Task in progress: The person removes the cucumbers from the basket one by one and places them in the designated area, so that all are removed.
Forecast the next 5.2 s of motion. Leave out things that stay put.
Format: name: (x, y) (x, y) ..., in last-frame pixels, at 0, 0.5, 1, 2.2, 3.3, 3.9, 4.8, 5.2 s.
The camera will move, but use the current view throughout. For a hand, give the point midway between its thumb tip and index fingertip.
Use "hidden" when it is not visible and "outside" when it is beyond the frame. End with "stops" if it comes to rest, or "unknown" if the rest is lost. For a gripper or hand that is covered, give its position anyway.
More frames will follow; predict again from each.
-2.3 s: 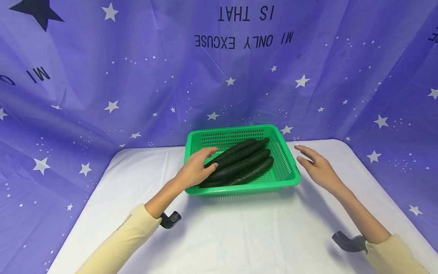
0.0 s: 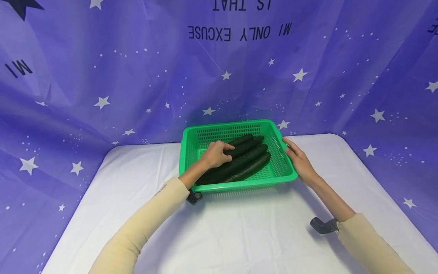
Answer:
slender dark green cucumber: (232, 154) (224, 138) (186, 145) (160, 186) stops
left hand: (232, 153) (223, 139) (188, 141) (159, 174) (159, 164) (209, 151) (242, 161) (241, 159)

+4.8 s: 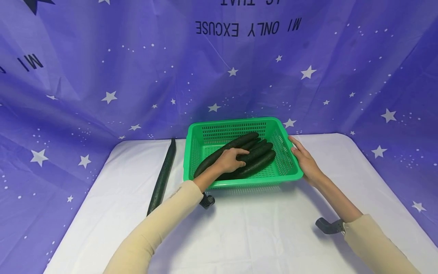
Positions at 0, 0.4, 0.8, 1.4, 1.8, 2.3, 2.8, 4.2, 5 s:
round-ended dark green cucumber: (242, 160) (240, 159) (235, 149) (199, 139) (162, 155) (149, 173) stops
left hand: (247, 159) (246, 157) (237, 145) (201, 135) (163, 148) (149, 166) (151, 168) (184, 129) (228, 135)

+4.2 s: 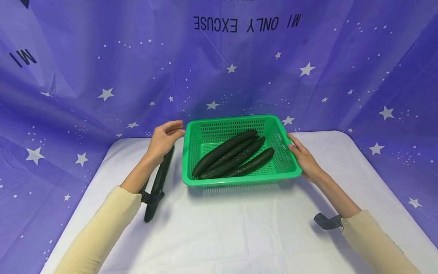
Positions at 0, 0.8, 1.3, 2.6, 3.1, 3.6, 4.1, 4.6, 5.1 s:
long thick dark green cucumber: (222, 149) (222, 149) (222, 149) (184, 142) (151, 153) (129, 170) (134, 175) (140, 179) (140, 179)
left hand: (182, 127) (227, 133) (228, 143) (193, 127) (154, 136) (130, 157) (135, 163) (141, 165) (140, 158)

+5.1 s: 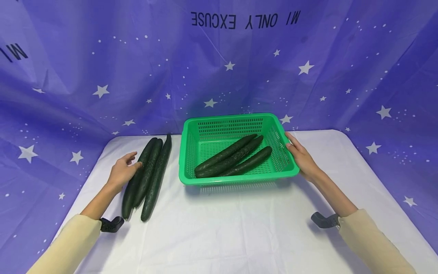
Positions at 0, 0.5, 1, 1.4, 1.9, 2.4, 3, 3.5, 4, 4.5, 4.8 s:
bumpy pointed dark green cucumber: (225, 154) (225, 154) (225, 154) (225, 154) (226, 153) (226, 148) (211, 133) (170, 143) (134, 160) (124, 171) (126, 174)
left hand: (137, 157) (180, 147) (220, 150) (226, 151) (227, 151) (228, 145) (213, 128) (166, 139) (131, 153) (122, 164) (125, 167)

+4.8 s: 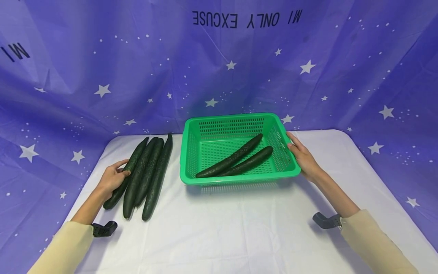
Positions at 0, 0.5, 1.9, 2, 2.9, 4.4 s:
left hand: (126, 167) (126, 165) (173, 145) (181, 146) (228, 154) (232, 149)

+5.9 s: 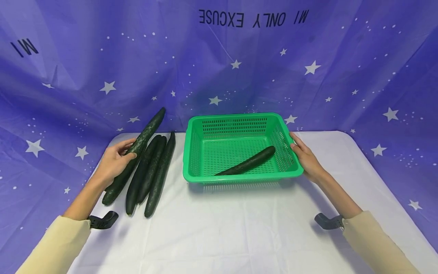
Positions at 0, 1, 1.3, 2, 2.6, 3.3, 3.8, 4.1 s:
long curved dark green cucumber: (136, 150) (117, 166) stops
left hand: (133, 146) (116, 161) (116, 162) (115, 159) (161, 142) (227, 152) (247, 158) (247, 162)

